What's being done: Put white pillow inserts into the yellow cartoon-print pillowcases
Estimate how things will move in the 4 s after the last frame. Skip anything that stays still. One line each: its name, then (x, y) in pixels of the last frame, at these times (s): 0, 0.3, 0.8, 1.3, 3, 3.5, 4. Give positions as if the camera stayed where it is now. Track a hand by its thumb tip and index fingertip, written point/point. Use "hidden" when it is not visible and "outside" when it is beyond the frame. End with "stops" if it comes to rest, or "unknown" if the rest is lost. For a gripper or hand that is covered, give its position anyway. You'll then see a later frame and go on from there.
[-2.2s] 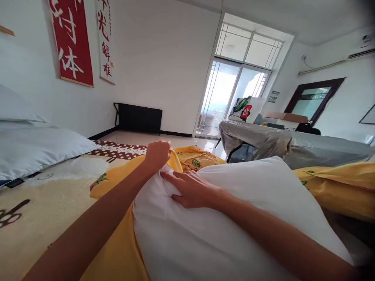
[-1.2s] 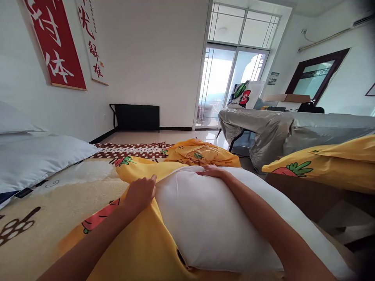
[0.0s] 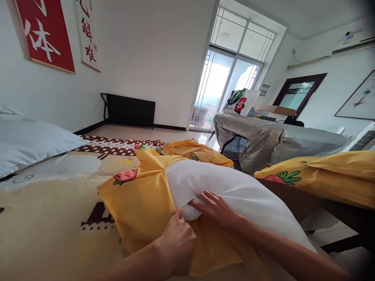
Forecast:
white pillow insert: (231, 199) (232, 197) (227, 203) (227, 203) (218, 209) (219, 206) (220, 202)
yellow cartoon-print pillowcase: (144, 203) (149, 192) (146, 208) (154, 201) (131, 215) (138, 211) (145, 208)
left hand: (187, 256)/(183, 246) (209, 212)/(208, 211) (135, 235)/(130, 242) (155, 223)/(152, 233) (94, 199)/(94, 204) unknown
right hand: (200, 206)/(190, 202) (189, 192)/(190, 197) (184, 216)/(187, 219) (182, 210)/(182, 210) (159, 250)/(149, 237) unknown

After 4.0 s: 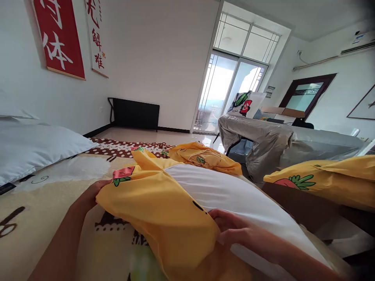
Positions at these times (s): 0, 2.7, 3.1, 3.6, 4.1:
white pillow insert: (234, 205) (208, 190) (205, 191) (201, 189) (203, 191)
yellow cartoon-print pillowcase: (158, 209) (147, 205) (150, 208) (150, 204) (152, 203)
right hand: (223, 238)/(205, 220) (128, 172)/(129, 173) (132, 168)/(133, 171) (130, 163)/(128, 165) (132, 157)/(127, 157)

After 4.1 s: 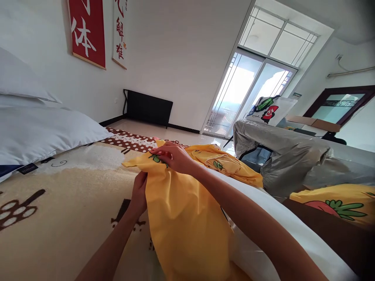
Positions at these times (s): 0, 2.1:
white pillow insert: (252, 212) (267, 240)
yellow cartoon-print pillowcase: (182, 212) (196, 214)
left hand: (157, 176)/(156, 172) (172, 195)/(177, 198)
right hand: (160, 155)/(153, 154) (181, 155)/(175, 160)

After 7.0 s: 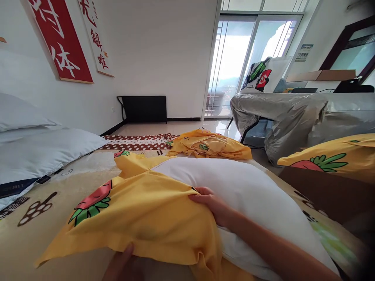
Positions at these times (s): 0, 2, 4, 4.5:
white pillow insert: (240, 201) (231, 138) (271, 181) (260, 195)
yellow cartoon-print pillowcase: (149, 215) (91, 124) (154, 151) (145, 158)
left hand: (130, 226)/(136, 218) (147, 179)/(151, 176) (210, 144)/(210, 144) (207, 173)/(207, 172)
right hand: (188, 197)/(182, 196) (204, 76)/(221, 96) (208, 158)/(202, 153) (165, 117)/(165, 118)

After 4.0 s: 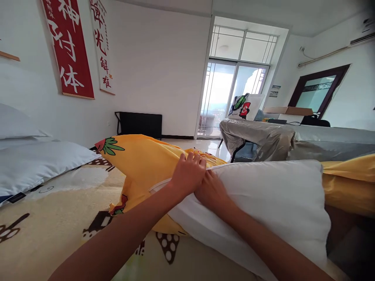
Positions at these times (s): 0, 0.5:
white pillow insert: (249, 205) (237, 218)
yellow cartoon-print pillowcase: (146, 170) (137, 178)
left hand: (198, 167)/(198, 166) (193, 195)/(194, 194)
right hand: (196, 180)/(191, 174) (159, 141)/(160, 141)

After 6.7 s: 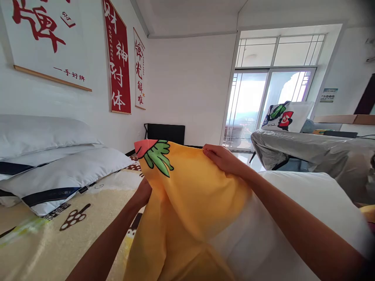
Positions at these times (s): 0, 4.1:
white pillow insert: (284, 226) (297, 230)
yellow cartoon-print pillowcase: (185, 203) (178, 214)
right hand: (205, 150)/(210, 159) (205, 174)/(215, 184)

